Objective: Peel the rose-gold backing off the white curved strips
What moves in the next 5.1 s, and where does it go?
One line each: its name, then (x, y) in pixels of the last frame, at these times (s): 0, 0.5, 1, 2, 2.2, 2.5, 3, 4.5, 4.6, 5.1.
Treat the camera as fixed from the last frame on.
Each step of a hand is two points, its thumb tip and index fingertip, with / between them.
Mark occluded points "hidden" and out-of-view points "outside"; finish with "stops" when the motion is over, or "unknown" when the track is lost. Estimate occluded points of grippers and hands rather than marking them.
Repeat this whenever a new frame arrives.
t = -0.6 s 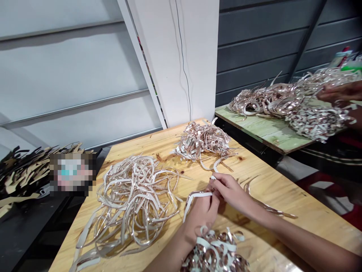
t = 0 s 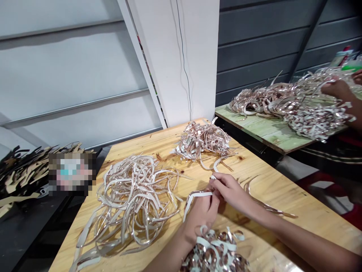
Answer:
left hand: (215, 191)/(222, 195) (216, 190)/(223, 193) (217, 189)/(222, 186) (217, 189)/(222, 188) (217, 189)/(222, 187) (218, 189)/(222, 188) (217, 189)/(222, 193) (217, 190)/(223, 187) (215, 188)/(223, 190) (205, 181)/(210, 194)
right hand: (209, 180)/(211, 190) (209, 181)/(213, 190) (209, 181)/(212, 191) (210, 181)/(210, 190) (210, 181)/(210, 190) (210, 181)/(209, 191) (210, 182)/(210, 191) (210, 182)/(212, 191) (210, 180)/(214, 189) (220, 169)/(227, 180)

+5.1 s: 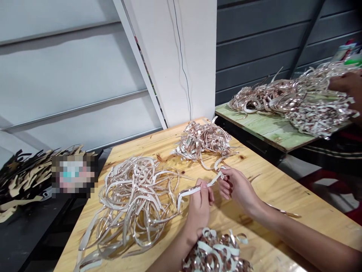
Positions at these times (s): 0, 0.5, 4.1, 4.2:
right hand: (220, 169)/(228, 180) (226, 167)/(219, 182) unknown

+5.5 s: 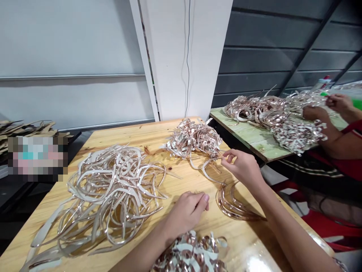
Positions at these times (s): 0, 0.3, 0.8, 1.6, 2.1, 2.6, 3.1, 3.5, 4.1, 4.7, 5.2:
white curved strip with rose-gold backing: (204, 168) (199, 161) (180, 197) (183, 205) (172, 183) (185, 191) (190, 184) (187, 194) (195, 185) (189, 194) (187, 185)
left hand: (208, 197)/(208, 214) (206, 195)/(208, 210) (192, 182)/(192, 193) (195, 182)/(194, 197) (192, 182)/(190, 194) (190, 186)/(196, 196) (180, 181)/(188, 188) (194, 187)/(193, 197) (188, 180)/(198, 191) (196, 185)/(196, 203) (190, 179)/(197, 186)
right hand: (224, 159)/(225, 159) (221, 158)/(222, 158) (191, 188)/(190, 190) (196, 185)/(198, 191) (194, 189)/(196, 195) (199, 188)/(200, 194) (208, 170)/(206, 186) (194, 191)/(199, 201) (209, 170)/(217, 180) (208, 174)/(216, 182) (224, 160)/(230, 167)

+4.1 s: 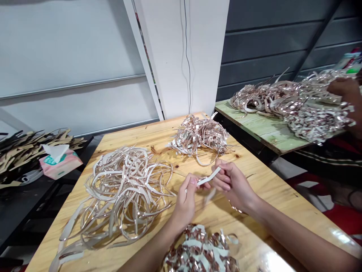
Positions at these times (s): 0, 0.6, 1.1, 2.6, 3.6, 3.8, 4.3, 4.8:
white curved strip with rose-gold backing: (203, 181) (196, 191) (194, 182) (188, 194) (189, 182) (189, 182) (187, 182) (184, 181)
peeled backing ribbon: hidden hidden hidden hidden (221, 171) (221, 168) (225, 162) (225, 166)
left hand: (195, 177)/(205, 187) (203, 181)/(204, 199) (197, 175)/(205, 183) (198, 176)/(206, 190) (204, 181)/(214, 197) (204, 181)/(209, 197) (202, 180)/(206, 196) (195, 176)/(200, 193)
right hand: (216, 166)/(224, 176) (215, 170)/(223, 178) (232, 155)/(239, 162) (215, 163)/(222, 174) (216, 167)/(223, 179) (218, 164)/(225, 175) (226, 156)/(229, 166) (215, 165)/(212, 168)

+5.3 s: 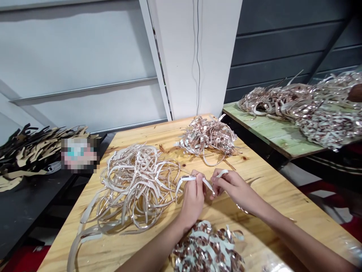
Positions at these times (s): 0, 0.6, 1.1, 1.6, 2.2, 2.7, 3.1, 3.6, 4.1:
white curved strip with rose-gold backing: (189, 179) (192, 175) (172, 152) (169, 149) (174, 165) stops
peeled backing ribbon: (222, 174) (219, 179) (230, 238) hidden hidden hidden hidden hidden hidden
small bunch of rose-gold curved strips: (243, 204) (243, 204) (243, 204) (243, 204) (243, 204) (243, 197) (239, 198) (236, 201) (214, 192)
left hand: (200, 175)/(206, 183) (205, 172)/(207, 187) (178, 154)/(186, 162) (164, 147)/(172, 151) (205, 171)/(210, 183) (216, 183)/(220, 185) (216, 186)/(222, 186) (219, 188)/(223, 181) (206, 173)/(205, 179)
right hand: (209, 178)/(215, 189) (211, 189)/(219, 200) (217, 258)/(206, 228) (205, 267)/(188, 241) (239, 166)/(240, 169) (234, 179)/(229, 177) (228, 180)/(225, 179) (224, 176)/(222, 178) (214, 177)/(212, 182)

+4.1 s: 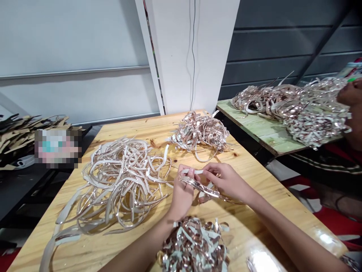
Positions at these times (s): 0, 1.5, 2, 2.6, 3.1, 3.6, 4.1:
small bunch of rose-gold curved strips: (204, 189) (194, 190) (199, 191) (193, 194) (191, 197) (193, 204) (198, 200)
left hand: (196, 169)/(195, 176) (202, 168)/(197, 178) (201, 172)/(199, 182) (201, 169)/(200, 183) (200, 170)/(199, 180) (198, 171)/(198, 186) (199, 177)/(204, 190)
right hand: (204, 173)/(202, 178) (198, 172)/(197, 181) (202, 172)/(203, 177) (204, 174)/(206, 178) (200, 175)/(204, 186) (201, 183)/(204, 193) (204, 183)/(208, 195)

